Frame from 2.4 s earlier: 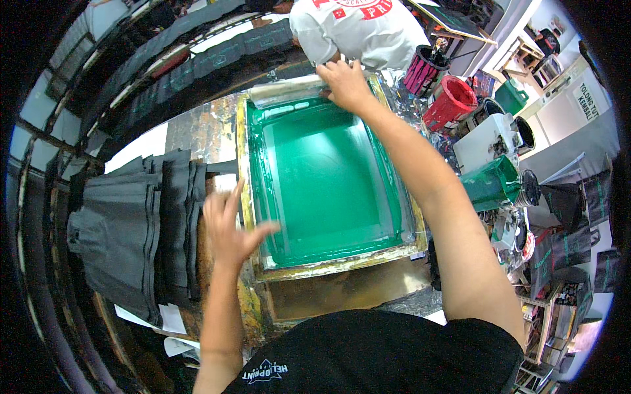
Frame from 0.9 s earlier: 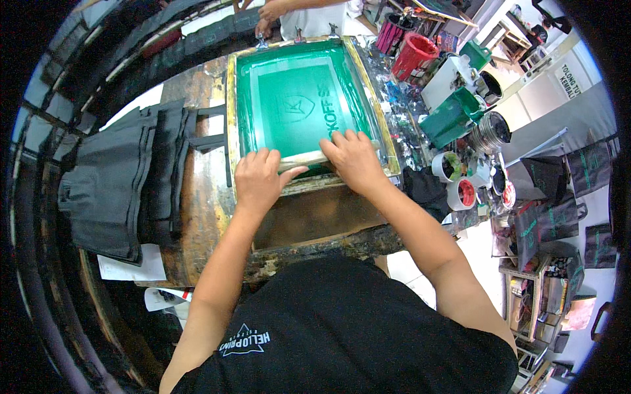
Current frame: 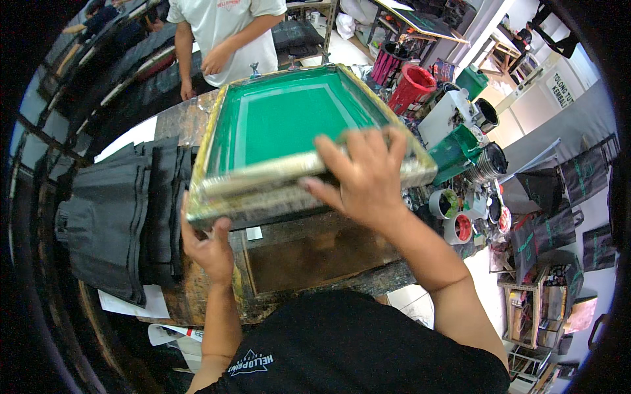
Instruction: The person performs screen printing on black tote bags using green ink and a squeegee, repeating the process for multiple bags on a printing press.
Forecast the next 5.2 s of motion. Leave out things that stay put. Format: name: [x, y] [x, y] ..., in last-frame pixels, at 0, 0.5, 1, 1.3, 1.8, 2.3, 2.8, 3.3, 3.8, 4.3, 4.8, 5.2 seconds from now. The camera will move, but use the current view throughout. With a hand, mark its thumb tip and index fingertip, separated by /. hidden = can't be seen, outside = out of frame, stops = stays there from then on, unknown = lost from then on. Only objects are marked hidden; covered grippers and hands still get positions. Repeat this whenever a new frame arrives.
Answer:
wooden squeegee: [296, 169] [263, 22] [269, 20] [255, 26] [251, 14] [257, 13] [257, 20] [259, 9] [245, 18] [221, 30] [240, 30] [254, 31]
green printing screen with wooden frame: [296, 128] [287, 69] [288, 67] [277, 71] [290, 62] [289, 58] [286, 62] [283, 62] [284, 63] [287, 68] [275, 74] [289, 73]
black tote bag: hidden [302, 157] [296, 154] [219, 172] [160, 186] [94, 131] [94, 131] [94, 131] hidden hidden hidden hidden
black tote bag: [107, 222] [107, 222] [107, 222] [107, 222] [107, 222] [107, 222] [99, 225] [194, 175] [251, 167] [301, 157] [294, 161] [300, 161]
left hand: [226, 216]/[189, 195] [238, 222]/[208, 201] [204, 184]/[204, 165] [112, 176]/[113, 159] [97, 221]/[84, 216] [143, 255]/[121, 250] [120, 252]/[121, 255] [263, 166]/[265, 166] [269, 212]/[271, 193] [331, 200]/[332, 180] [340, 201]/[337, 180] [314, 195]/[301, 183]
right hand: [308, 182]/[323, 143] [255, 2]/[309, 16] outside/[299, 6] [255, 8]/[296, 7] [278, 2]/outside [285, 9]/outside [283, 21]/[316, 4] [276, 10]/outside outside/[312, 12] [255, 1]/[304, 13] [258, 12]/[302, 8] [269, 8]/[321, 27]

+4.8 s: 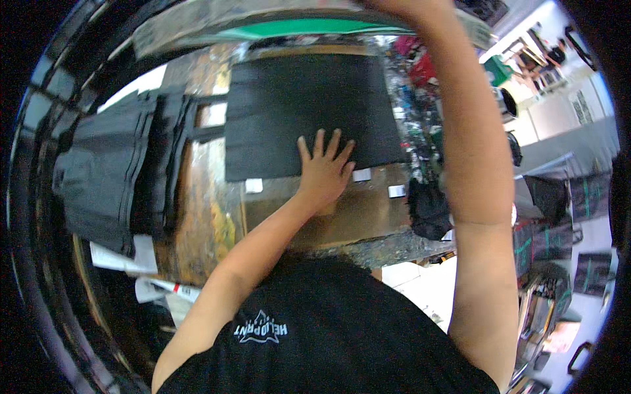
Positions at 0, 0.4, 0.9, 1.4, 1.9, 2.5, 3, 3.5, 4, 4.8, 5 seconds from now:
wooden squeegee: outside outside [314, 121] [319, 122] [310, 105] [295, 40] [300, 35] [302, 42] [306, 66] [312, 165] [310, 163]
green printing screen with wooden frame: [301, 22] [315, 23] [324, 87] [316, 102] [314, 110] [311, 115] [313, 105] stops
left hand: [350, 164]/[350, 142] [325, 151]/[312, 138] [249, 178]/[223, 152] [267, 199]/[230, 171] [263, 213]/[227, 182] [265, 217]/[231, 189] [259, 158]/[227, 115] [291, 51]/[268, 42] [292, 74]/[265, 66] [296, 177]/[267, 168] [293, 181]/[267, 151]
right hand: outside outside [332, 126]/[337, 102] [341, 144]/[338, 109] [334, 115]/[326, 88] [310, 49]/[304, 28] [312, 36]/[307, 23] [329, 51]/[327, 38] [335, 72]/[332, 62] [352, 170]/[348, 154] [341, 168]/[343, 147]

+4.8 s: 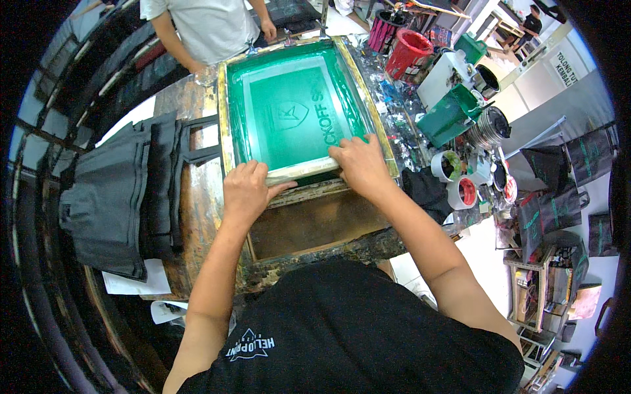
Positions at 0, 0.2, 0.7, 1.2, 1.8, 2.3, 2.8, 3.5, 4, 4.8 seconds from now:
wooden squeegee: [304, 170] [301, 169] [307, 174] [266, 15] outside outside outside outside outside outside
green printing screen with wooden frame: [298, 116] [298, 116] [297, 111] [282, 55] [279, 34] [268, 30] [280, 21] [273, 24] [273, 23] [275, 29]
black tote bag: hidden hidden hidden [297, 112] [287, 116] [160, 162] [153, 123] [153, 123] [153, 123] hidden
black tote bag: [107, 202] [107, 202] [107, 202] [107, 202] [107, 202] [107, 202] [107, 202] [118, 194] [265, 114] [299, 116]
left hand: [290, 184]/[262, 180] [287, 188]/[259, 163] [257, 219]/[227, 201] [220, 142]/[173, 127] [197, 150]/[193, 134] [81, 176]/[68, 172] [138, 226]/[122, 222] [170, 180]/[163, 182] [348, 107]/[336, 108] [338, 210]/[318, 169]
right hand: [343, 170]/[336, 156] [331, 169]/[330, 149] [333, 185]/[329, 161] [273, 14]/outside outside outside outside outside outside outside

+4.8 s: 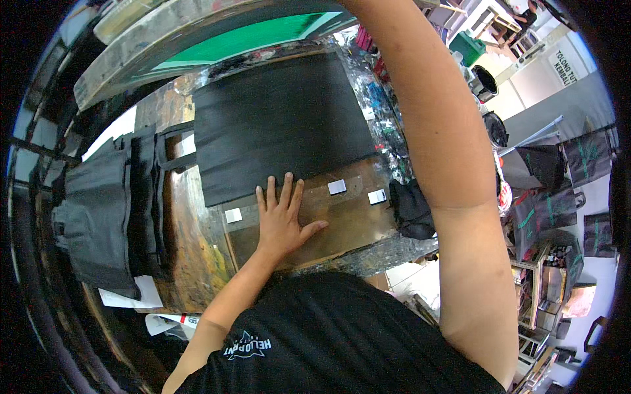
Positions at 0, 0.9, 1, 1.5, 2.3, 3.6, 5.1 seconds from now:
wooden squeegee: [143, 12] [240, 87] [248, 103] [282, 143] [265, 73] [260, 80] [287, 194]
green printing screen with wooden frame: [242, 37] [264, 114] [260, 116] [281, 123] [287, 135] [281, 136] [281, 128]
black tote bag: [278, 128] [255, 196] [255, 196] hidden hidden hidden hidden
left hand: [323, 224]/[301, 181] [187, 174]/[165, 144] [199, 184]/[174, 155] [252, 224]/[205, 202] [257, 241]/[213, 213] [255, 87]/[229, 87] [246, 234]/[207, 209]
right hand: outside [277, 97]/[304, 60] [285, 112]/[303, 73] [322, 153]/[313, 121] [291, 76]/[281, 52] [285, 75]/[275, 66] [316, 201]/[302, 178]

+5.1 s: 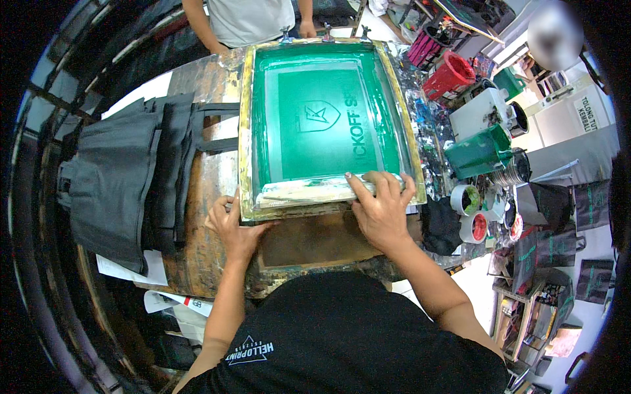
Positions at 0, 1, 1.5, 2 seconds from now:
wooden squeegee: [330, 190] outside outside outside
green printing screen with wooden frame: [327, 123] [336, 30] [329, 24] [315, 18]
black tote bag: hidden [328, 124] [260, 133] [186, 147]
left hand: [272, 223]/[237, 191] [257, 180]/[236, 153] [149, 119]/[155, 100] [95, 159]/[83, 152]
right hand: [356, 202]/[350, 177] outside outside outside

